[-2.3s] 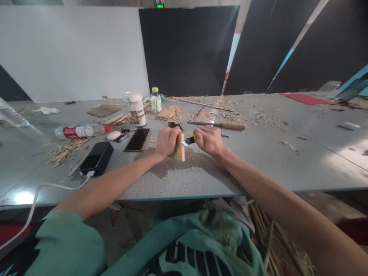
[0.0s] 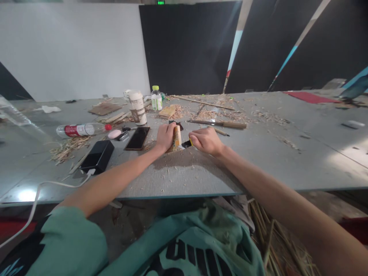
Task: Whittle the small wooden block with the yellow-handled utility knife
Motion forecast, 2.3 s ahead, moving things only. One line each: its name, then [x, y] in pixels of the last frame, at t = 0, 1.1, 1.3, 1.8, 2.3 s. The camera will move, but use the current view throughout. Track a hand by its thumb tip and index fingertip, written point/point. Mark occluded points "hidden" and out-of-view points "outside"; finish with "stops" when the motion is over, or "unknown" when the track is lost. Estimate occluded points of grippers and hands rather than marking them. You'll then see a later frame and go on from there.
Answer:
small wooden block: [177, 138] [177, 138] [177, 139] [183, 145] [178, 141]
yellow-handled utility knife: [190, 143] [191, 141] [191, 141] [196, 136] [201, 130]
left hand: [174, 124]/[170, 134] [174, 124]/[172, 135] [175, 124]/[172, 135] [181, 126]/[177, 138] [178, 125]/[175, 136]
right hand: [190, 136]/[196, 144] [191, 136]/[195, 143] [191, 137]/[195, 143] [197, 129]/[200, 138] [201, 125]/[205, 135]

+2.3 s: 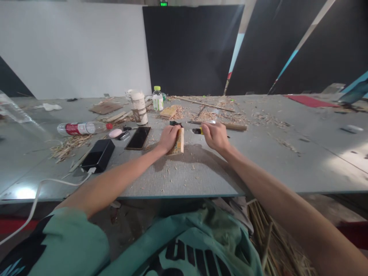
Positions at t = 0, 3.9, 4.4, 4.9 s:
yellow-handled utility knife: [202, 131] [190, 140] stops
right hand: [202, 126]/[206, 136] [190, 136]/[193, 143] stops

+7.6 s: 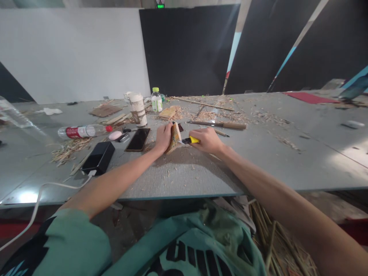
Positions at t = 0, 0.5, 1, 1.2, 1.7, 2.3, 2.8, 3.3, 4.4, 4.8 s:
small wooden block: [175, 137] [180, 141] [182, 143] [182, 143] [179, 138] [178, 139] [178, 139] [179, 141] [180, 143] [183, 146]
yellow-handled utility knife: [193, 140] [194, 139] [197, 135] [196, 135] [194, 132] [212, 122] [192, 142] [194, 139] [195, 139] [197, 137]
left hand: [170, 123]/[170, 133] [176, 123]/[175, 137] [179, 124]/[175, 138] [178, 124]/[175, 137] [175, 121]/[172, 133] [175, 122]/[174, 135] [175, 122]/[170, 134] [179, 124]/[176, 138] [179, 124]/[175, 139] [182, 126]/[177, 140]
right hand: [190, 141]/[195, 142] [192, 138]/[193, 140] [192, 131]/[196, 136] [192, 130]/[196, 135] [196, 133]/[195, 134] [205, 120]/[211, 128] [190, 144]/[191, 144] [191, 135]/[192, 137] [190, 132]/[194, 137] [195, 134]/[195, 136]

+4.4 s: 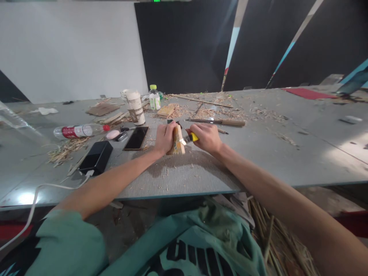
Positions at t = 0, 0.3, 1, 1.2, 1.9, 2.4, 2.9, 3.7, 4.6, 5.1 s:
yellow-handled utility knife: [193, 137] [196, 135] [194, 134] [196, 133] [195, 136] [194, 137] [193, 138] [195, 133] [199, 127] [200, 126]
right hand: [189, 130]/[192, 135] [193, 132]/[193, 134] [190, 131]/[193, 135] [192, 130]/[194, 133] [191, 131]/[193, 134] [194, 138]/[191, 137] [192, 137]/[191, 138] [192, 129]/[195, 133] [190, 128]/[199, 132] [191, 128]/[201, 131]

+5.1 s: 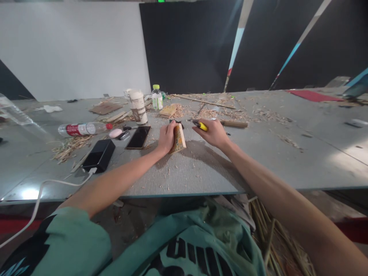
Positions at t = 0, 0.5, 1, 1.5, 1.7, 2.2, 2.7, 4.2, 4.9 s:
yellow-handled utility knife: [203, 126] [196, 131] [196, 132] [195, 131] [195, 130] [196, 131] [196, 132] [198, 124] [196, 132]
left hand: [175, 120]/[173, 133] [176, 121]/[173, 133] [185, 128]/[182, 135] [194, 134]/[180, 133] [193, 134]/[181, 133] [195, 134]/[181, 136] [195, 138]/[181, 135] [191, 131]/[180, 134] [193, 137]/[185, 133]
right hand: [193, 128]/[203, 131] [196, 127]/[202, 135] [195, 125]/[198, 135] [196, 124]/[199, 133] [196, 125]/[198, 132] [196, 124]/[199, 134] [197, 126]/[201, 135] [199, 120]/[201, 128] [197, 125]/[201, 136]

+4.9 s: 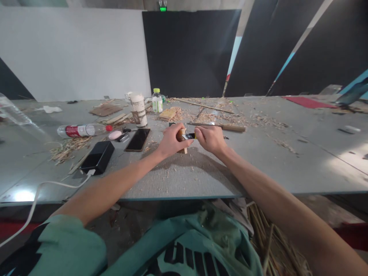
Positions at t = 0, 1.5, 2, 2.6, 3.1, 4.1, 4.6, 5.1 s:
yellow-handled utility knife: [195, 136] [195, 131] [197, 128] [195, 133] [195, 135] [195, 132] [202, 123] [194, 134]
left hand: [192, 141]/[184, 136] [195, 134]/[184, 137] [191, 135]/[182, 138] [194, 137]/[181, 138] [195, 139]/[182, 138] [194, 135]/[186, 136] [191, 131]/[180, 138] [196, 137]/[188, 137]
right hand: [196, 129]/[200, 139] [196, 126]/[197, 134] [198, 123]/[200, 132] [196, 128]/[200, 139] [196, 129]/[199, 139] [196, 126]/[197, 135] [204, 119]/[203, 127] [196, 127]/[198, 138]

